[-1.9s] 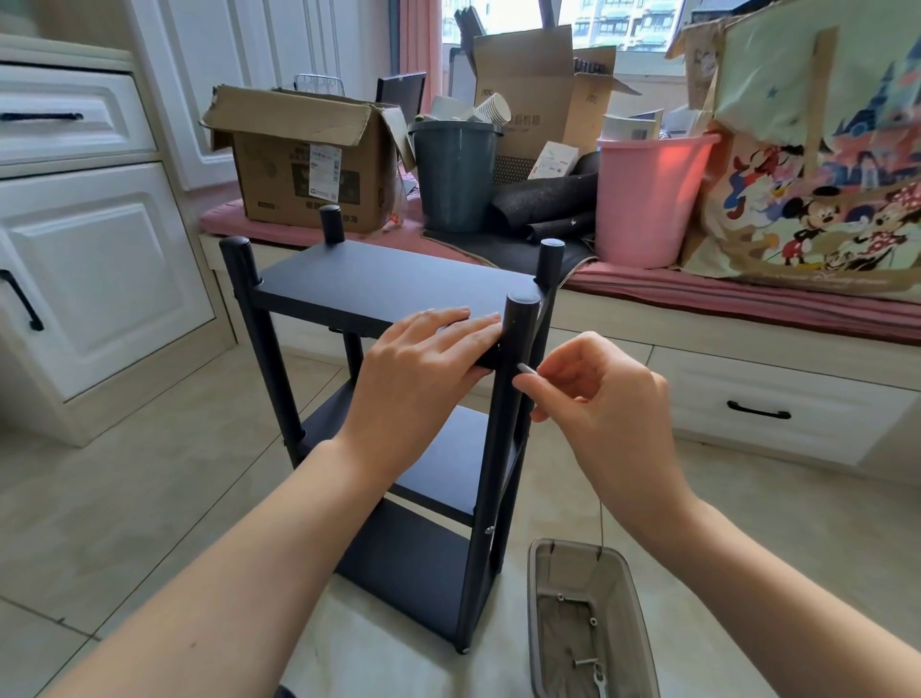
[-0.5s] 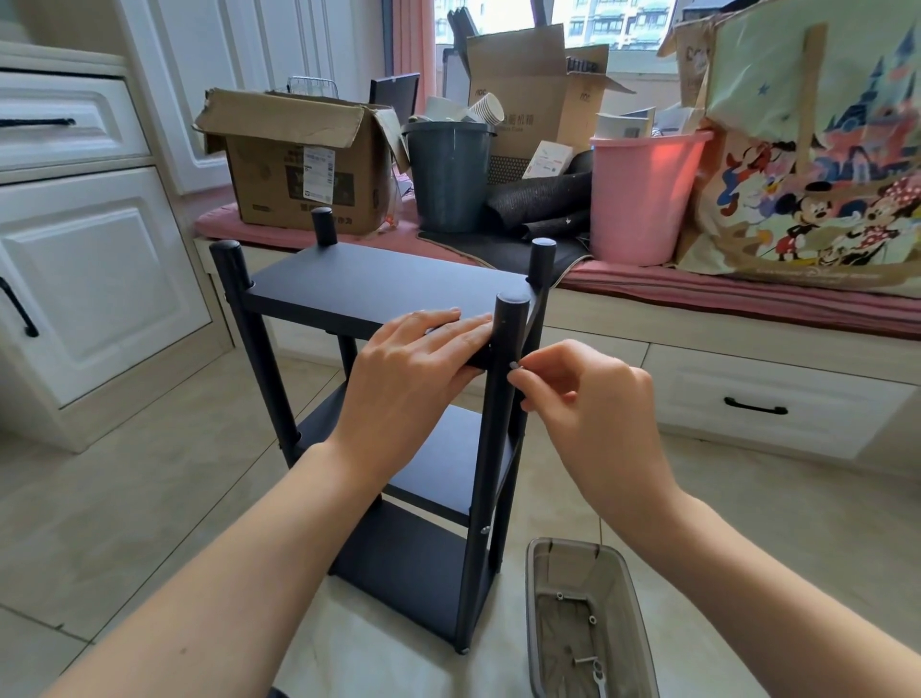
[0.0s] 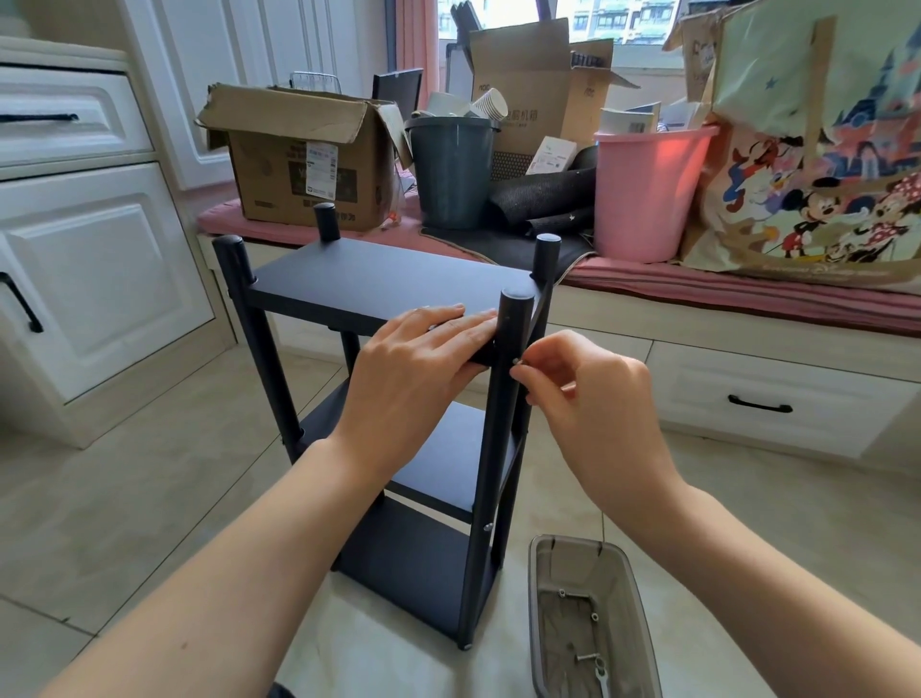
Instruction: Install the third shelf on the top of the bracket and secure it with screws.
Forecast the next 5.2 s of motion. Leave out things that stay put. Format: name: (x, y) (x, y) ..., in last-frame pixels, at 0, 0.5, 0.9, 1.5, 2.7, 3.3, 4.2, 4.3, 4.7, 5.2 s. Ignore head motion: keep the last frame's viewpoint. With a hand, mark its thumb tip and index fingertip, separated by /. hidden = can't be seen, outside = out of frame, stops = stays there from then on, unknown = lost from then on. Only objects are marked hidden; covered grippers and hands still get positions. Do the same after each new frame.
left hand: (476, 361)/(481, 315) (475, 361)/(480, 312) (474, 360)/(478, 314) (470, 355)/(481, 314) (475, 338)/(495, 347) (471, 338)/(496, 342) (485, 348)/(445, 342) (505, 370)/(469, 320) (532, 365)/(508, 315) (528, 354)/(503, 315)
right hand: (515, 367)/(520, 367) (508, 358)/(531, 334) (507, 362)/(494, 307) (514, 367)/(493, 318) (510, 356)/(507, 295) (509, 354)/(506, 293) (508, 375)/(571, 279) (510, 375)/(554, 297) (521, 335)/(500, 338) (554, 320)/(518, 337)

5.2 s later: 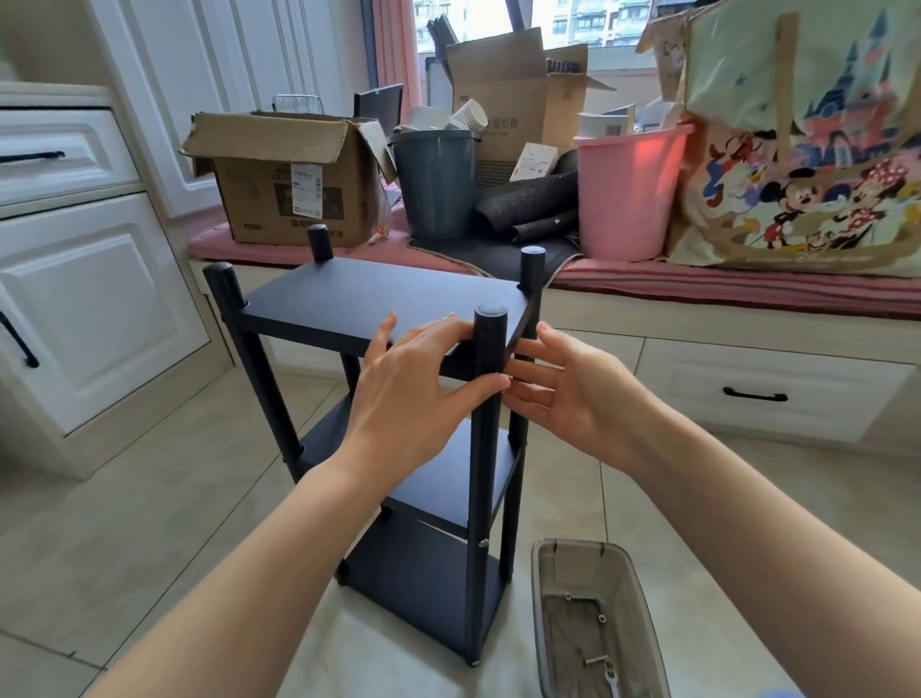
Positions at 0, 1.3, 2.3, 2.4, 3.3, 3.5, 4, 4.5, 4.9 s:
black three-tier shelf rack: (406, 449) (488, 430) (491, 434) (495, 436) (511, 471) (482, 468) (339, 484) (280, 525) (310, 538)
small silver nut: hidden hidden hidden hidden (617, 510) (575, 484) (414, 426) (309, 445) (326, 480)
translucent gray plastic tub: (597, 625) (597, 625) (625, 620) (645, 620) (700, 613) (700, 613) (700, 613) hidden hidden
left hand: (506, 364)/(482, 327) (528, 351)/(505, 321) (528, 349)/(503, 323) (535, 351)/(510, 322) (597, 356)/(580, 331) (557, 308)/(545, 285) (262, 278)/(251, 273) (86, 466)/(87, 457) (139, 570)/(148, 551)
right hand: (533, 329)/(499, 347) (567, 692)/(566, 668) (601, 662)/(593, 658) (616, 662)/(607, 653) (608, 516)/(611, 510) (574, 458)/(568, 459) (415, 409)/(414, 412) (304, 452)/(305, 445) (325, 486)/(327, 481)

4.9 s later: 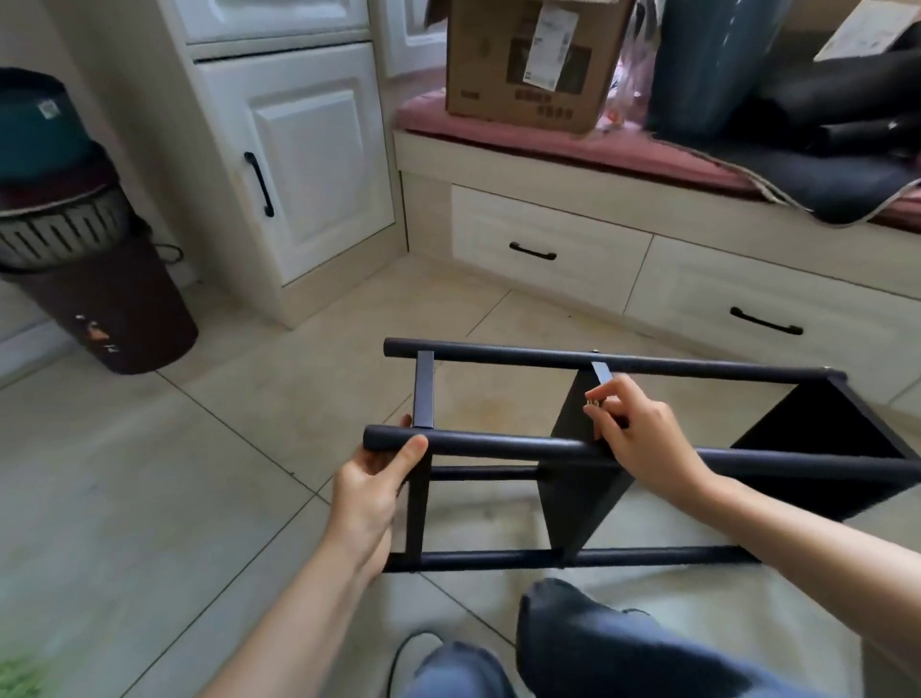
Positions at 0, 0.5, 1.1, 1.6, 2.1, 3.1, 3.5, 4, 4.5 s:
black three-tier shelf rack: (583, 463) (570, 469) (558, 437) (568, 444) (561, 441) stops
small silver nut: (593, 403) (546, 417) (441, 444) (437, 480) hidden hidden hidden hidden hidden
left hand: (419, 444)/(414, 423) (414, 482)/(404, 460) (420, 474)/(421, 388) (419, 513)/(417, 459) stops
right hand: (590, 409)/(596, 404) (546, 425)/(546, 419) (441, 448)/(440, 446) (437, 486)/(434, 483) (409, 492)/(411, 495) (406, 496)/(415, 499) stops

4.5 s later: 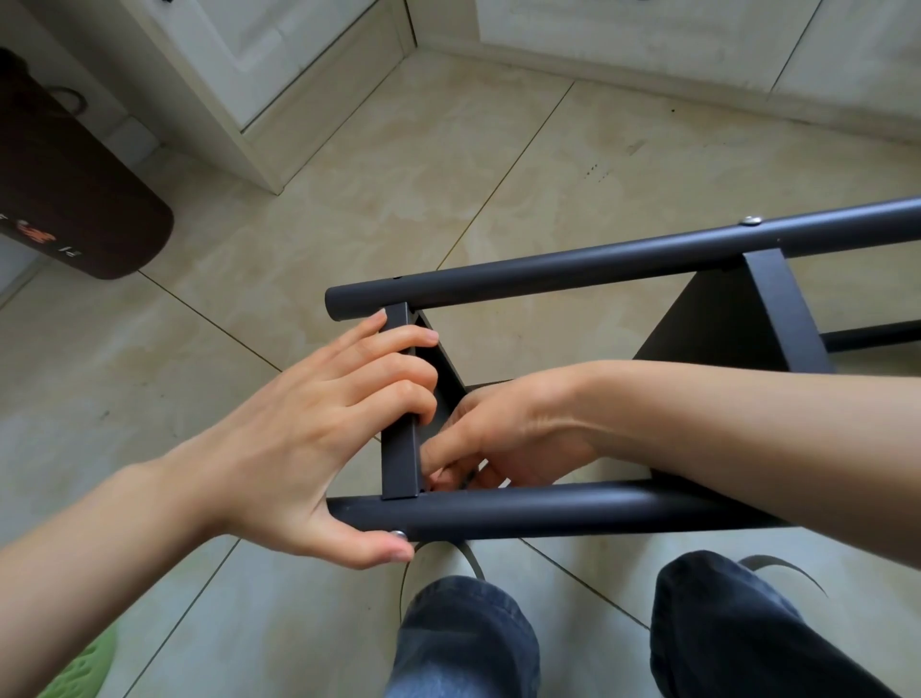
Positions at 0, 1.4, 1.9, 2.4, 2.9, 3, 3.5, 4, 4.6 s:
left hand: (428, 533)/(426, 419) (430, 532)/(425, 420) (432, 529)/(424, 417) (430, 531)/(424, 418) (431, 532)/(424, 422) (430, 531)/(424, 419) (430, 532)/(423, 420) (427, 532)/(424, 419) (424, 530)/(444, 366)

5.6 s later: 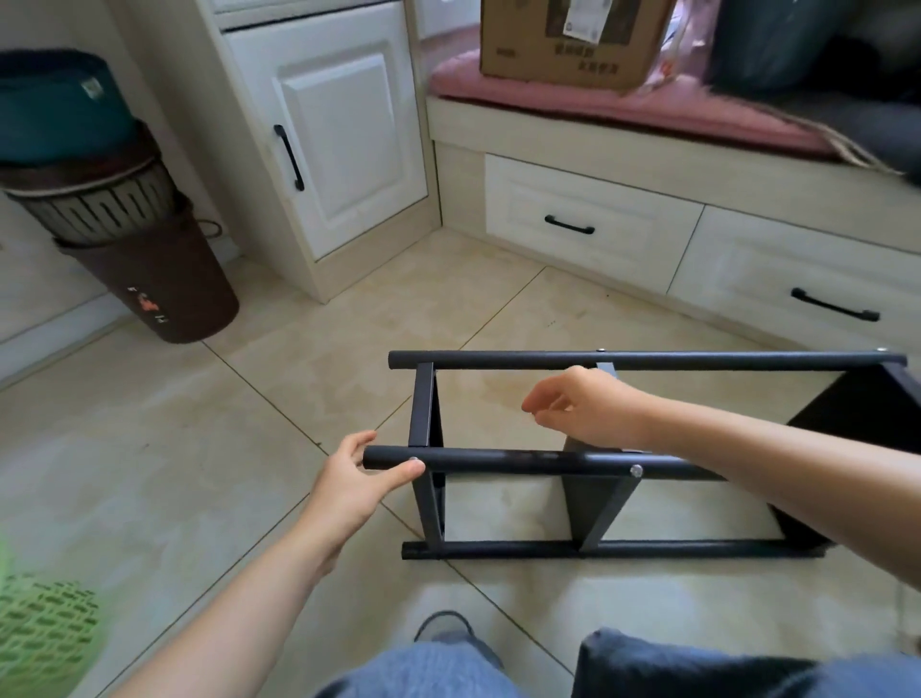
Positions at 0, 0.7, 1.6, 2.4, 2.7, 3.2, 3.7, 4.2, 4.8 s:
black three-tier shelf rack: (612, 453) (596, 435) (665, 274) outside (875, 397) (909, 428) outside (920, 450) (896, 442)
silver screw: hidden hidden (555, 121) hidden hidden (879, 264) stops
left hand: (426, 467)/(384, 439) (434, 421)/(435, 426) (620, 112)/(584, 57) (860, 163)/outside (917, 211)/outside outside outside outside outside
right hand: (535, 412)/(521, 409) (518, 348)/(503, 340) (759, 152)/(760, 90) outside outside outside outside outside outside

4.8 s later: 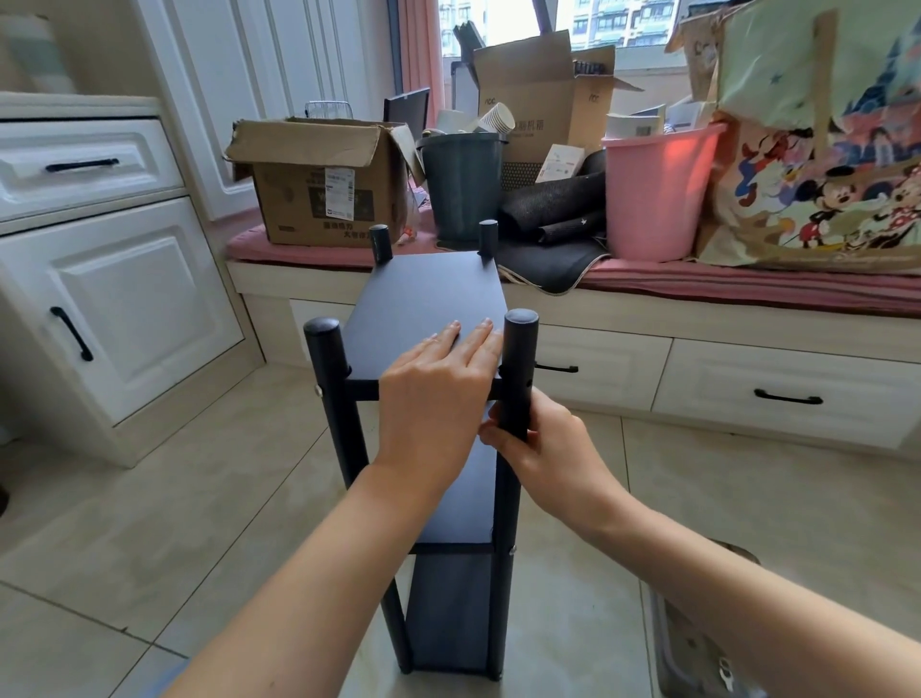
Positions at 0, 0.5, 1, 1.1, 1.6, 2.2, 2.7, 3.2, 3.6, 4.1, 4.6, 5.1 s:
black three-tier shelf rack: (439, 455) (434, 456) (430, 454) (429, 453) (428, 457) (419, 460) (432, 455) (444, 451) (443, 449) (463, 451) (473, 442) (475, 444)
left hand: (468, 380)/(480, 335) (466, 368)/(482, 336) (459, 376)/(473, 339) (458, 384)/(474, 336) (471, 416)/(462, 345) (499, 408)/(461, 350) (488, 420)/(470, 374) (469, 433)/(455, 379) (467, 432)/(451, 387) (550, 413)/(521, 352) (565, 403)/(509, 346) (561, 394)/(520, 352)
right hand: (485, 427)/(484, 407) (479, 431)/(478, 420) (472, 436)/(468, 415) (475, 440)/(468, 418) (497, 444)/(476, 427) (468, 448)/(456, 449) (548, 351)/(538, 343) (550, 275)/(551, 249) (547, 249)/(542, 258) (546, 296)/(543, 327) (534, 352)/(526, 368) (533, 354)/(520, 373)

